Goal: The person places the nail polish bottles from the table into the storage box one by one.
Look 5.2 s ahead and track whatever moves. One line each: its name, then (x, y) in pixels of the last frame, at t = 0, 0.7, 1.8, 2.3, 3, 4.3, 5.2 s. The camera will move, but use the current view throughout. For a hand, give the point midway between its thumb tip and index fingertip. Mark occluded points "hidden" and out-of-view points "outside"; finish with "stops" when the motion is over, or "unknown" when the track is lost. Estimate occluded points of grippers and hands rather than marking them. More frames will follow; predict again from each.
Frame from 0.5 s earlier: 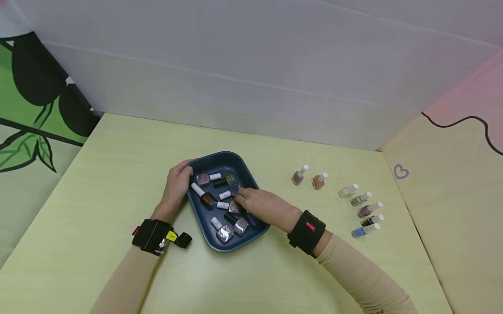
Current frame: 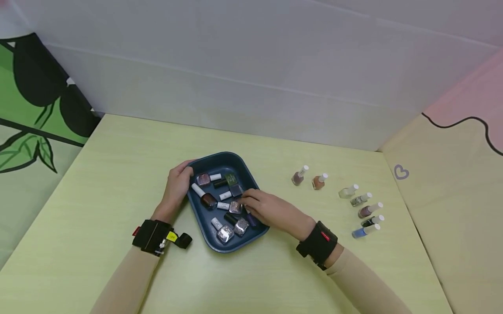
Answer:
blue nail polish bottle: (364, 231) (364, 231) hidden (359, 233) (360, 234) (354, 230) (306, 202)
left hand: (188, 164) (188, 165) (188, 165) (188, 166) (185, 169) (187, 191) (187, 191)
right hand: (236, 206) (270, 207) (349, 221) (355, 224) (355, 223) (349, 220) (300, 195)

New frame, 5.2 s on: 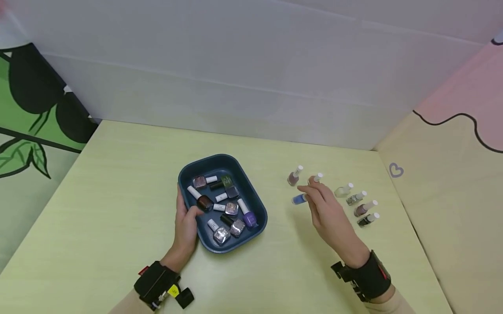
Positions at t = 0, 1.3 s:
blue nail polish bottle: (300, 199) (238, 160)
right hand: (295, 193) (231, 146)

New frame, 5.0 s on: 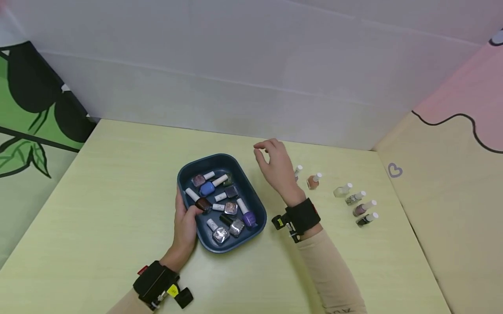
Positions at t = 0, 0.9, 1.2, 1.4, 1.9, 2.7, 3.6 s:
dark mauve nail polish bottle: (297, 173) (293, 175) (292, 176) (291, 176) (291, 176) (290, 172) (270, 153)
right hand: (248, 150) (281, 169) (282, 169) (284, 169) (284, 169) (285, 162) (265, 142)

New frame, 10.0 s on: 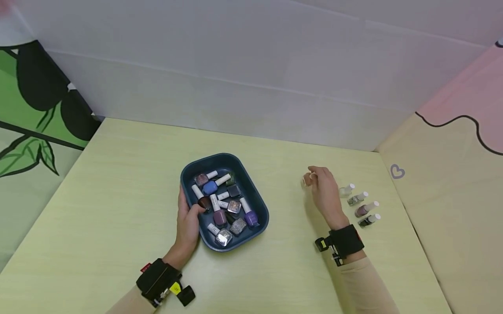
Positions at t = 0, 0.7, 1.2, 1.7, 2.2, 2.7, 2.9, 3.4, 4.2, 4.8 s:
peach nail polish bottle: (309, 179) (257, 187) (229, 222) (225, 229) (227, 227) stops
right hand: (303, 172) (253, 182) (225, 214) (222, 222) (226, 224) (228, 226) (228, 226) (231, 222) (283, 197) (355, 189)

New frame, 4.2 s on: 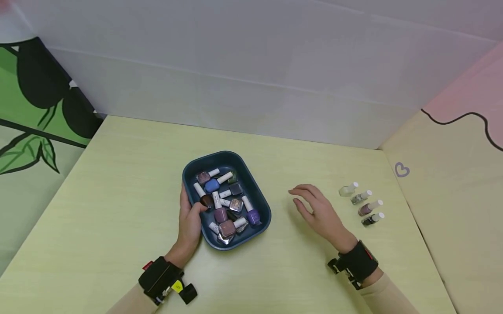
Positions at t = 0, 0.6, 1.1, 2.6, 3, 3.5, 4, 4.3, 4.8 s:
dusty pink nail polish bottle: (369, 208) (367, 209) (366, 210) (371, 199) (365, 186) (322, 167) (276, 154) (253, 153) (233, 161)
left hand: (187, 189) (187, 188) (183, 178) (186, 172) unknown
right hand: (286, 196) (359, 188) (360, 199) (374, 189) (367, 176) (322, 155) (274, 138) (250, 137) (226, 146)

